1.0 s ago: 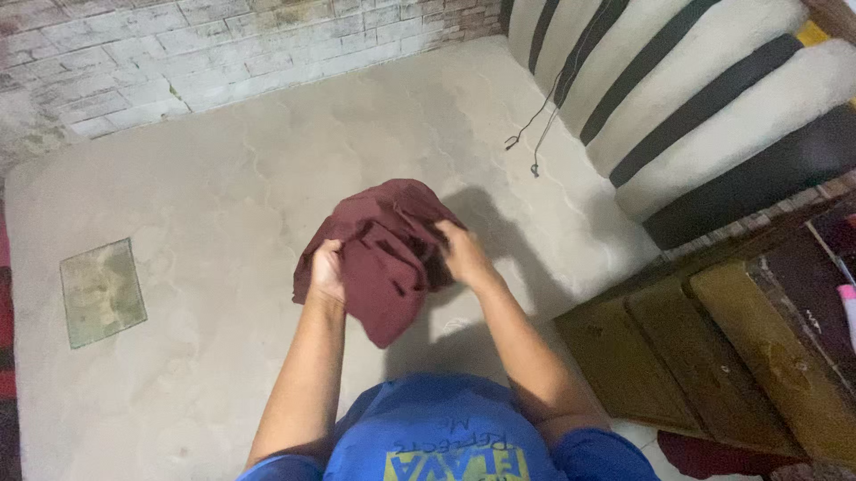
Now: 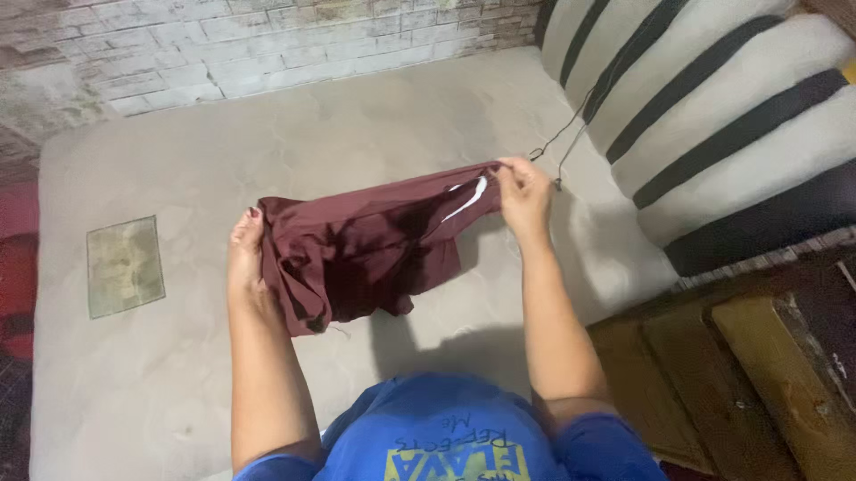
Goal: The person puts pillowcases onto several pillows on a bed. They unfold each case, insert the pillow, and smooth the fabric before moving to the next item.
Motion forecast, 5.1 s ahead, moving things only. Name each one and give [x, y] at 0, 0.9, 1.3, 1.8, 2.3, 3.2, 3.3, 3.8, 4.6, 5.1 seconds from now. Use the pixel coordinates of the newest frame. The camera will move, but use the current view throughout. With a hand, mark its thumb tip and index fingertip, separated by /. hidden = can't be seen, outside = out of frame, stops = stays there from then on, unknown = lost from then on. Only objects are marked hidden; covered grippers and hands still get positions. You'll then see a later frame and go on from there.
maroon bed sheet: [372, 247] [419, 265] [421, 253] [405, 258] [447, 247] [403, 260] [408, 247] [432, 235] [473, 270] [395, 226]
left hand: [256, 204]/[266, 202] [414, 265]/[372, 232] [387, 242]/[390, 226] [420, 232]/[406, 207] [354, 233]/[359, 224] [330, 230]/[298, 200] [403, 270]/[378, 220] [369, 216]/[378, 193] [372, 312]/[381, 301] [186, 194]/[119, 192]
right hand: [503, 170]/[496, 163] [536, 175]/[533, 174] [573, 182]/[567, 173] [437, 204]/[432, 195] [594, 141]/[598, 143] [538, 157]/[536, 144] [545, 159]/[562, 140] [594, 169]/[598, 165] [694, 201]/[670, 168] [621, 197]/[637, 178]

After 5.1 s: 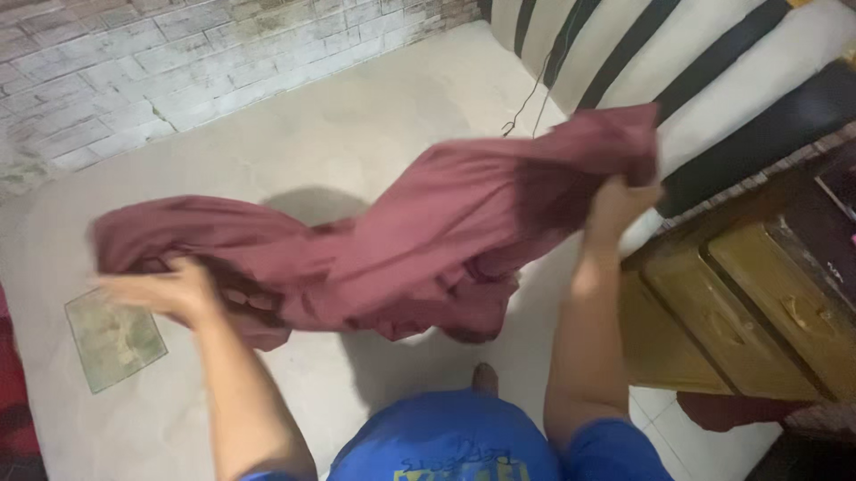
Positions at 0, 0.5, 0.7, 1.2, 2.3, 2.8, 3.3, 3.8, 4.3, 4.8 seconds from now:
maroon bed sheet: [395, 247] [406, 263] [410, 257] [478, 216] [455, 157] [438, 149] [437, 123] [426, 104] [429, 97] [429, 97]
thin black cables: [548, 64] [548, 64] [548, 64] [548, 64] [548, 64] [548, 64] [548, 64] [548, 64] [586, 38] [573, 50]
left hand: [166, 262]/[93, 278] [398, 290]/[371, 244] [419, 288]/[386, 238] [464, 141]/[439, 116] [433, 61]/[434, 53] [387, 84]/[380, 70] [409, 30]/[402, 16] [422, 17]/outside [472, 110]/[465, 102] [443, 107]/[439, 99]
right hand: [618, 167]/[629, 145] [578, 174]/[596, 147] [588, 176]/[598, 150] [673, 135]/[678, 118] [621, 148]/[623, 137] [551, 111]/[556, 114] [521, 29]/[528, 20] [501, 13]/outside [526, 98]/[539, 97] [509, 91]/[510, 97]

